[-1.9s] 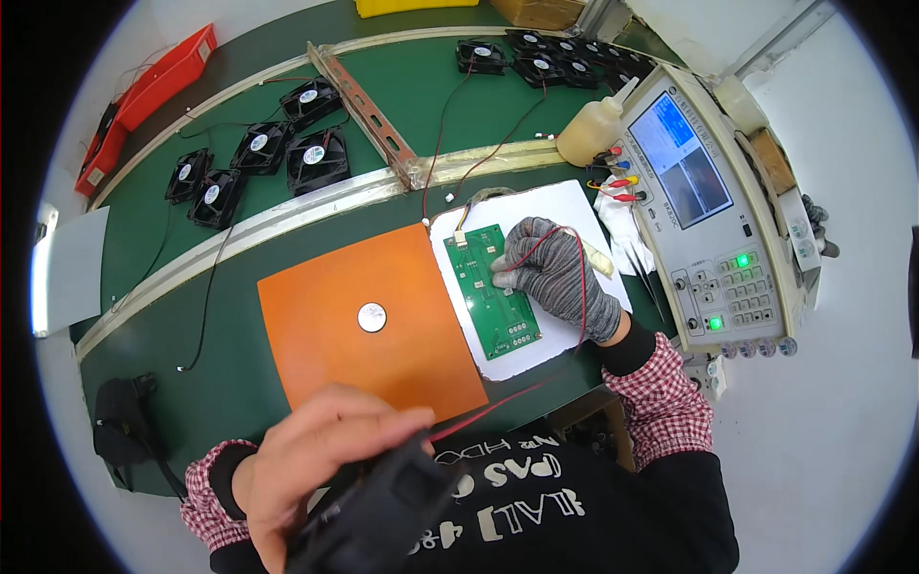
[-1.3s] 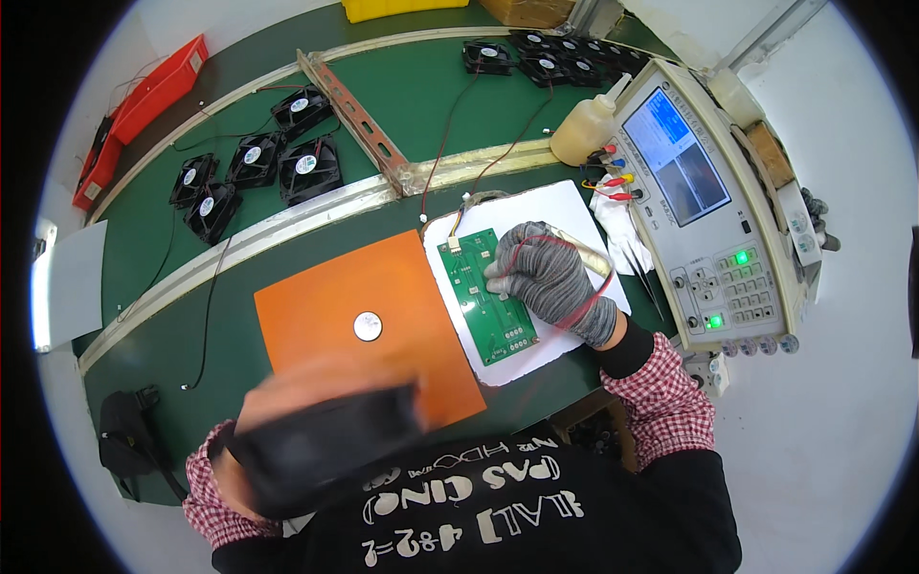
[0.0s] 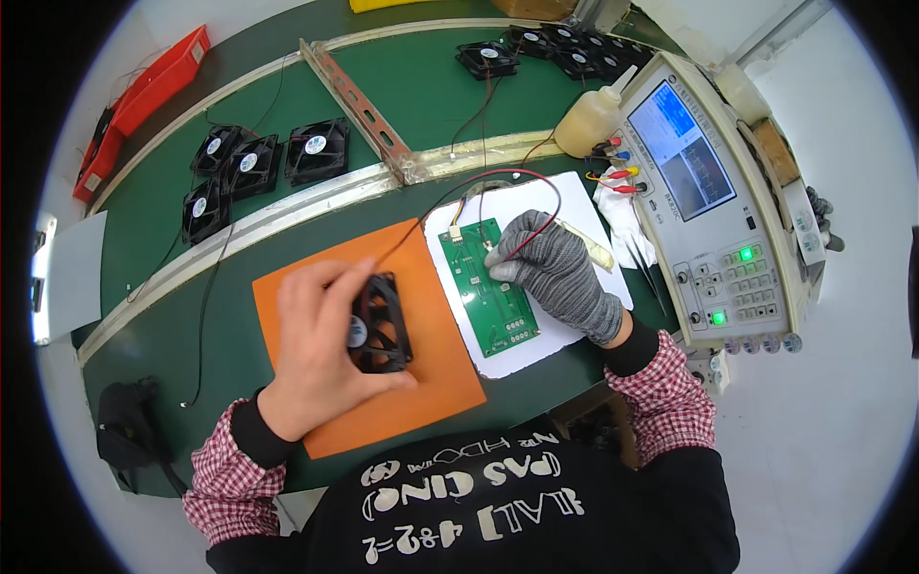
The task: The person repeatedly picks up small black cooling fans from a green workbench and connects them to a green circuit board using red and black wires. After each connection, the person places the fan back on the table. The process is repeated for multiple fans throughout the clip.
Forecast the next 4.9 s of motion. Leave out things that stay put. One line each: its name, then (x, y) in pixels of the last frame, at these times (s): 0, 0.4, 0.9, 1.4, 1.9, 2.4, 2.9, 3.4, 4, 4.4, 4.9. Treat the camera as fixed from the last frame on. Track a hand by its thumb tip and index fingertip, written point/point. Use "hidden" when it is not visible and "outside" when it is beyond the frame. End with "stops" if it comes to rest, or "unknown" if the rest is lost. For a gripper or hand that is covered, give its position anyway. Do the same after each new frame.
black cooling fan: (373, 326) (380, 332) (373, 372) (283, 496) (449, 114) (545, 41) stops
black cooling fan: (317, 149) (317, 149) (317, 149) (317, 149) (336, 225) (355, 284) (372, 329) (372, 330) (378, 500) (271, 489) (282, 439)
left hand: (400, 377)/(364, 261) (397, 387)/(381, 267) (402, 419)/(377, 337) (163, 364)/(389, 473) (403, 203)/(394, 88) (437, 420)/(495, 410) (340, 336)/(377, 304) (390, 383)/(387, 275) outside/(336, 418) (190, 372)/(357, 516) (179, 344)/(387, 380)
right hand: (495, 274)/(496, 265) (500, 278)/(490, 265) (494, 275)/(496, 260) (496, 277)/(499, 267) (501, 269)/(506, 258) (479, 316)/(445, 282) (497, 270)/(497, 258) (497, 276)/(506, 263) (491, 283)/(498, 270) stops

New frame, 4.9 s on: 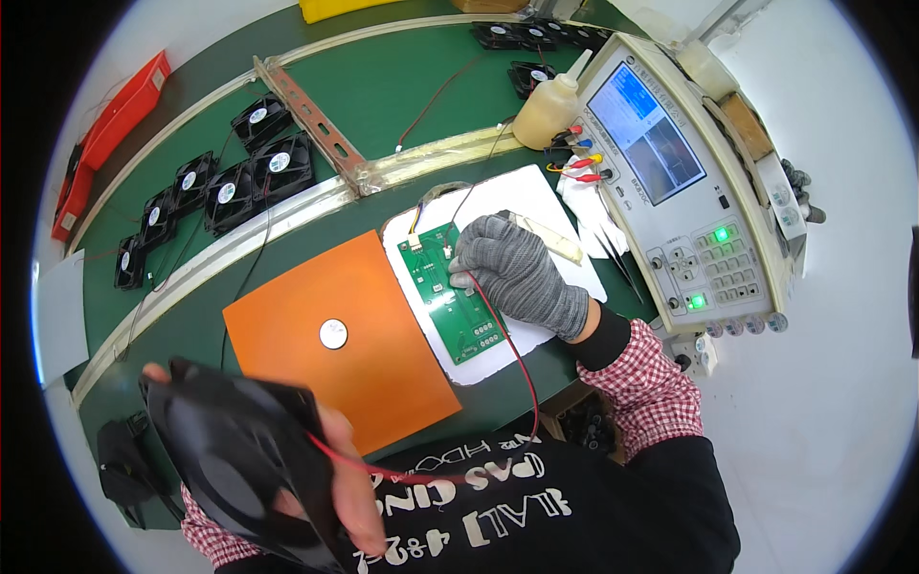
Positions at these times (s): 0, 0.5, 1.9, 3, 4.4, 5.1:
black cooling fan: (244, 466) (286, 338) (416, 40) (416, 40) hidden hidden
black cooling fan: (281, 166) (281, 166) (291, 161) (354, 329) (434, 57) (434, 57)
black cooling fan: (230, 197) (230, 197) (230, 197) (230, 197) (338, 303) (362, 341)
left hand: (155, 381)/(343, 402) (203, 281)/(342, 269) (299, 183)/(292, 114) (382, 376)/(351, 278) (340, 342)/(342, 345) (393, 397)/(357, 351)
right hand: (457, 285)/(463, 270) (465, 283)/(469, 269) (467, 266)/(468, 256) (473, 290)/(448, 274) (441, 372)/(422, 236) (468, 272)/(466, 257)

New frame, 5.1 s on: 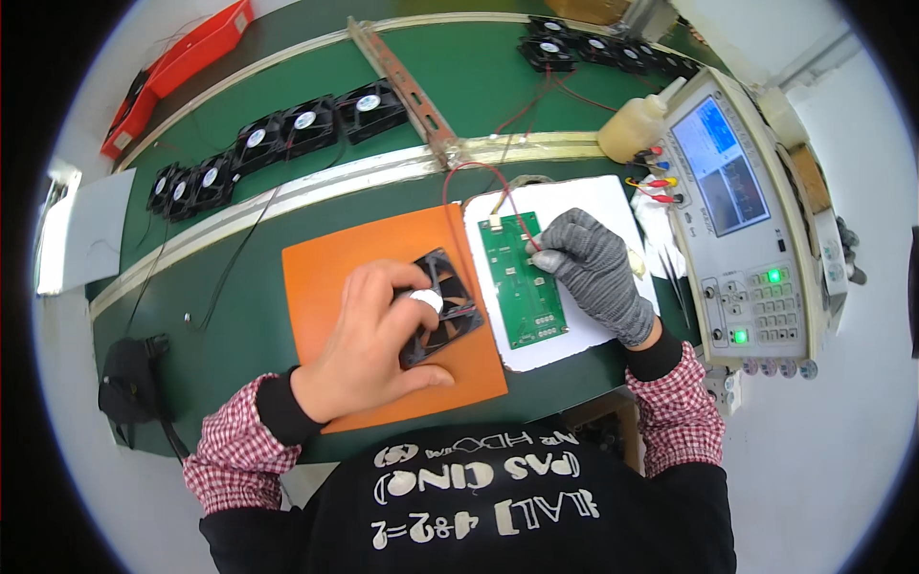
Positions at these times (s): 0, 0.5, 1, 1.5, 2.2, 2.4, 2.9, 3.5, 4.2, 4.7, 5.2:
black cooling fan: (431, 306) (418, 300) (376, 380) (436, 259) (602, 52) stops
black cooling fan: (370, 109) (370, 109) (370, 109) (370, 109) (520, 411) (383, 289) (262, 218) (385, 293) (345, 421) (500, 154) (580, 32)
black cooling fan: (307, 125) (307, 125) (307, 125) (307, 125) (307, 125) (307, 125) (307, 125) (307, 125) (307, 125) (391, 181) (473, 240)
left hand: (440, 370)/(417, 317) (432, 356)/(414, 245) (379, 489)/(376, 284) (438, 338)/(427, 172) (475, 439)/(531, 444) (387, 327)/(429, 311) (250, 245)/(291, 200) (353, 298)/(412, 276) (357, 440)/(350, 293) (459, 213)/(477, 85) (451, 261)/(496, 161)
right hand: (536, 263)/(537, 248) (545, 277)/(520, 256) (533, 268)/(528, 258) (538, 264)/(529, 262) (499, 346)/(469, 307) (524, 310)/(508, 265) (562, 265)/(547, 253) (532, 264)/(525, 254) (534, 268)/(529, 257) (538, 261)/(537, 253) (500, 294)/(532, 198)

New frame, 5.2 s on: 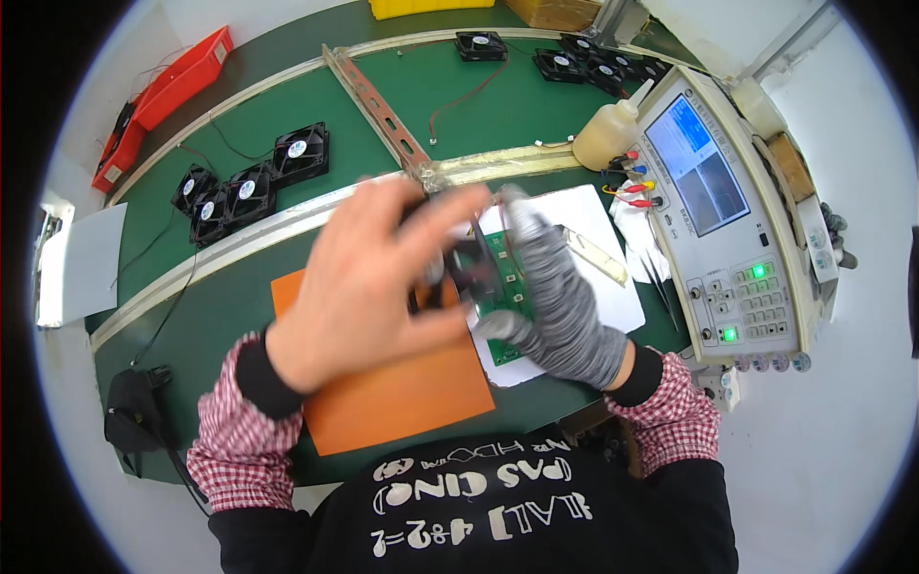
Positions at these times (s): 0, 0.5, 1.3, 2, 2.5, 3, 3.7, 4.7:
black cooling fan: (448, 265) (222, 211) (250, 238) (349, 289) (387, 331) (238, 438) (522, 44) (522, 44)
black cooling fan: (300, 154) (300, 154) (300, 154) (300, 154) (300, 154) (300, 154) (420, 183) (386, 312)
left hand: (430, 285)/(464, 187) (244, 215)/(208, 158) (258, 231)/(226, 183) (367, 285)/(330, 244) (402, 383)/(388, 288) (162, 405)/(349, 409) (422, 229)/(432, 150) (397, 346)/(376, 256)
right hand: (480, 314)/(503, 218) (541, 250)/(533, 199) (539, 254)/(528, 241) (519, 282)/(515, 267) (505, 291)/(516, 278) (505, 290)/(514, 277) (535, 256)/(555, 205) (508, 286)/(522, 278)

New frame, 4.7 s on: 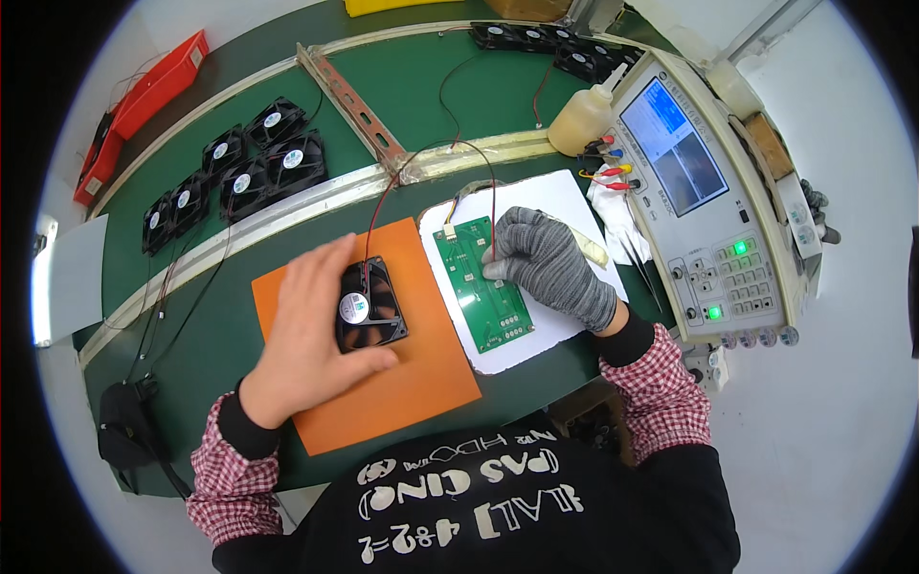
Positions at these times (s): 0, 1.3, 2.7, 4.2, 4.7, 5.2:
black cooling fan: (365, 306) (496, 55) stops
black cooling fan: (296, 162) (425, 332) (292, 466) (449, 35) stops
black cooling fan: (276, 123) (276, 123) (276, 123) (267, 246) (369, 322) (291, 447)
left hand: (378, 340)/(353, 249) (430, 321)/(483, 277) (344, 473)/(312, 329) (265, 266)/(287, 229) (381, 356)/(357, 265) (363, 480)/(293, 309)
right hand: (487, 275)/(501, 266) (482, 293)/(477, 224) (491, 273)/(493, 259) (504, 252)/(500, 242) (485, 273)/(491, 261) (485, 279)/(500, 266)

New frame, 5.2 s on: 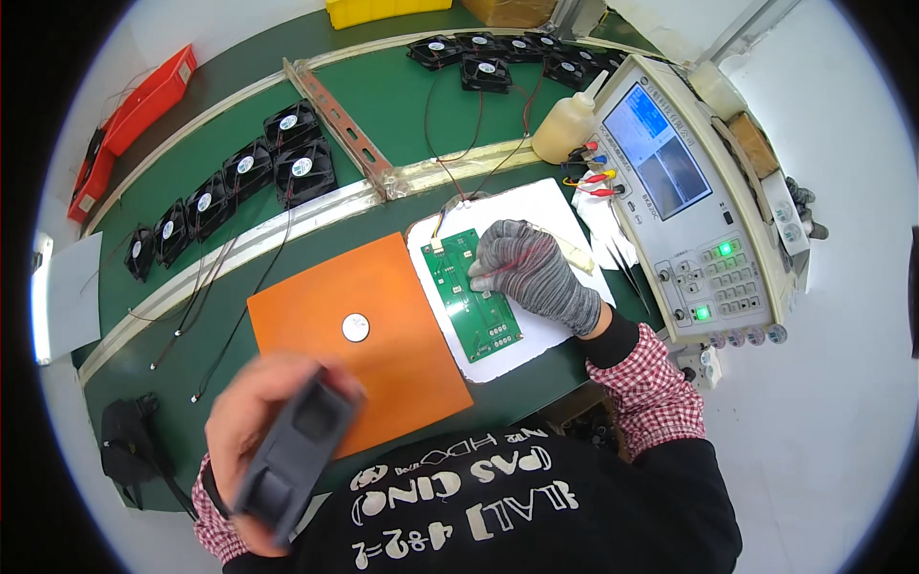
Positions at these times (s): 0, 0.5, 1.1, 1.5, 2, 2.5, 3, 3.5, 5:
black cooling fan: (294, 456) (379, 188) (446, 73) (446, 73) (446, 73) (446, 73) (446, 73) hidden hidden
black cooling fan: (304, 172) (332, 183) (376, 202) (313, 316) (379, 334) (232, 391) (462, 70) stops
black cooling fan: (292, 126) (292, 126) (292, 126) (292, 126) (292, 126) (292, 126) (303, 119) hidden (339, 299)
left hand: (362, 486)/(290, 326) (389, 263)/(343, 128) (385, 283)/(370, 296) (298, 296)/(290, 284) (401, 375)/(371, 279) (266, 429)/(285, 308) (331, 132)/(296, 92) (388, 292)/(307, 199) (370, 357)/(335, 215)
right hand: (475, 289)/(489, 276) (481, 281)/(484, 269) (468, 427)/(445, 400) (486, 294)/(476, 282) (478, 283)/(472, 278) (479, 283)/(477, 275) (510, 234)/(514, 202) (491, 408)/(462, 379) (480, 278)/(476, 274)

